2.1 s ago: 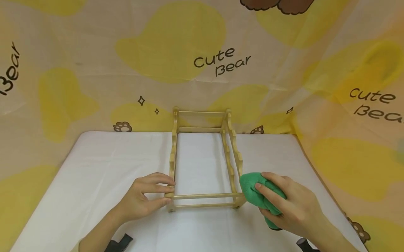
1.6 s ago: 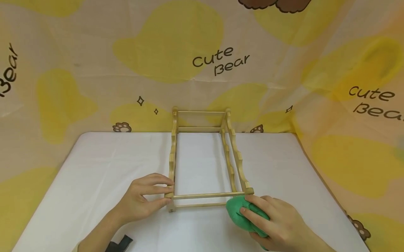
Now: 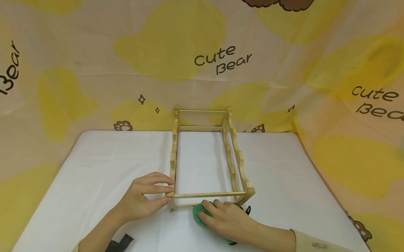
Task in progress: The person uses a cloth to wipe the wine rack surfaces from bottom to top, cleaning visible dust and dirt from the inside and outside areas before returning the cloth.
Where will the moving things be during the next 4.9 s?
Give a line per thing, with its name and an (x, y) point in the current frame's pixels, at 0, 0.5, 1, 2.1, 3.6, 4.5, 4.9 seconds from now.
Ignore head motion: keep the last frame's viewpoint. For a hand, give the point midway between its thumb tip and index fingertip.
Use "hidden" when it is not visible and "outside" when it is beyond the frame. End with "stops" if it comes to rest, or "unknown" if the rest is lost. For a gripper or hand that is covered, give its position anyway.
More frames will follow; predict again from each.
green cloth: (207, 218) (188, 218) (198, 218) (238, 217) (223, 208) (189, 209) (200, 208)
right hand: (201, 216) (184, 216) (194, 216) (234, 216) (217, 209) (183, 209) (194, 209)

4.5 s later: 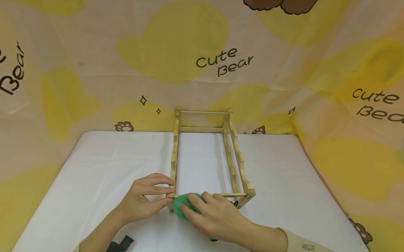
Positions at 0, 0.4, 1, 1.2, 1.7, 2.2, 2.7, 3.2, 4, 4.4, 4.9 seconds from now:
wooden wine rack: (206, 160) (206, 160) (206, 160) (206, 160) (206, 161) (206, 161) (207, 165) (209, 168) (208, 171) (210, 170) (206, 168)
green cloth: (190, 209) (202, 209) (227, 208) (235, 208) (253, 209) (267, 209) (286, 194) (295, 182) (296, 179) stops
left hand: (172, 198) (172, 198) (174, 196) (175, 196) (174, 196) (174, 198) (170, 203) (163, 199) (156, 184) (156, 175) (148, 164)
right hand: (184, 210) (195, 210) (222, 210) (231, 210) (249, 210) (263, 211) (281, 193) (288, 179) (289, 174) stops

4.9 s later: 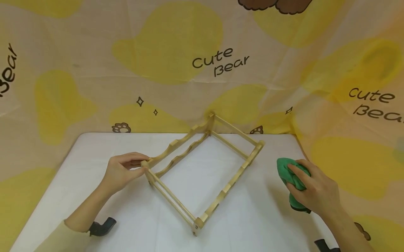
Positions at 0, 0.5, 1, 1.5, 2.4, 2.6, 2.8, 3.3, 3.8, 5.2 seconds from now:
wooden wine rack: (203, 169) (202, 164) (206, 160) (207, 159) (206, 159) (206, 159) (206, 158) (207, 158) (211, 154) (209, 149)
green cloth: (294, 180) (292, 179) (292, 180) (294, 179) (293, 180) (293, 180) (292, 181) (292, 182) (290, 184) (257, 195)
left hand: (145, 165) (145, 152) (151, 137) (153, 135) (176, 193) (175, 198) (174, 198) (171, 195) (167, 183) (159, 167)
right hand: (287, 174) (286, 173) (286, 173) (287, 173) (286, 174) (287, 174) (286, 175) (285, 176) (283, 179) (251, 194)

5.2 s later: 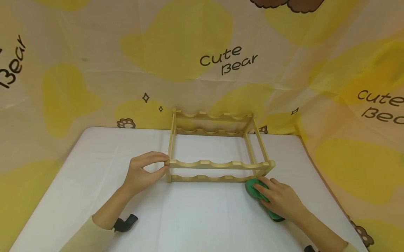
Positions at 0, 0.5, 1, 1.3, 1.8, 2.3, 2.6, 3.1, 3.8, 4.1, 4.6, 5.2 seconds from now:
green cloth: (261, 195) (251, 193) (239, 192) (231, 192) (223, 192) (212, 192) (204, 192) (189, 191) (199, 192) (209, 192) (232, 192) (255, 193)
right hand: (255, 194) (246, 192) (234, 193) (225, 192) (217, 193) (205, 190) (197, 191) (183, 190) (192, 191) (202, 191) (225, 192) (247, 192)

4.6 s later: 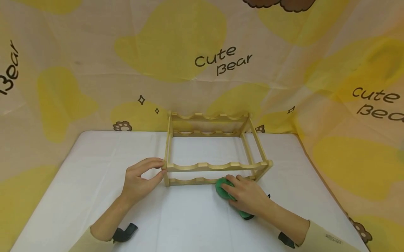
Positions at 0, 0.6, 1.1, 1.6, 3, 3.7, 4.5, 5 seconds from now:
green cloth: (230, 193) (253, 193) (260, 193) (269, 188) (255, 182) (236, 182) (196, 181) (185, 180)
right hand: (222, 193) (245, 192) (254, 191) (263, 184) (248, 180) (228, 181) (190, 181) (178, 181)

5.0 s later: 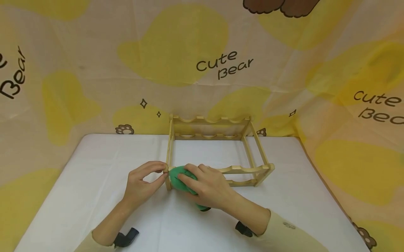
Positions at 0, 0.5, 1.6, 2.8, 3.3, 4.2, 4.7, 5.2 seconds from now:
wooden wine rack: (214, 153) (214, 153) (215, 153) (214, 153) (217, 159) (219, 166) (220, 170) (216, 172)
green cloth: (186, 183) (215, 184) (262, 184) (289, 183) (296, 178) (307, 176) (310, 175) (307, 177)
left hand: (164, 172) (164, 173) (167, 174) (167, 173) (163, 174) (158, 159) (158, 154) (157, 145)
right hand: (179, 184) (207, 184) (255, 181) (282, 178) (290, 172) (300, 167) stops

